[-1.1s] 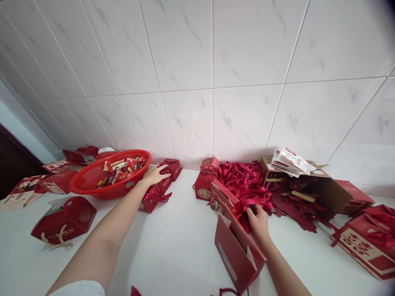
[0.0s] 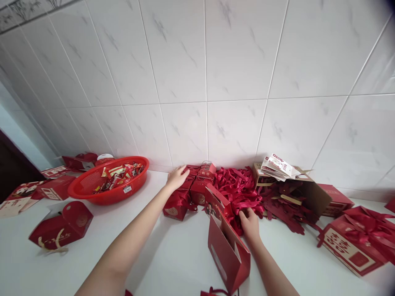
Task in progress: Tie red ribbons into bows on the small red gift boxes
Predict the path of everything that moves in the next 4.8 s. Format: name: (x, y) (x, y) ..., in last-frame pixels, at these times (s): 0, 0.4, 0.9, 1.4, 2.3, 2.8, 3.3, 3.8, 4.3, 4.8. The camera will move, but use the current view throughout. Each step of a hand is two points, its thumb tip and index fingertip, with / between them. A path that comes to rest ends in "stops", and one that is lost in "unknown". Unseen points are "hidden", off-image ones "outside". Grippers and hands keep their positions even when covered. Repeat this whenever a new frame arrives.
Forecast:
left hand: (189, 175)/(187, 170) (190, 211)/(184, 186) outside/(211, 266) outside outside outside outside outside outside outside
right hand: (240, 211)/(240, 212) (240, 210)/(239, 210) (240, 207)/(240, 208) (246, 207)/(244, 210) outside outside outside outside unknown

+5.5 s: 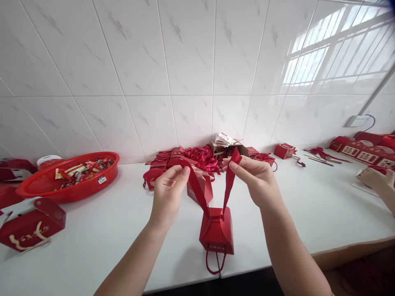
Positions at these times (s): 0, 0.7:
red gift box with rounded flaps and cord handle: (217, 230) (202, 236)
red satin ribbon: (215, 214) (215, 191)
left hand: (190, 168)/(194, 172) (210, 188)/(204, 181)
right hand: (230, 165)/(224, 165) (210, 182)/(204, 195)

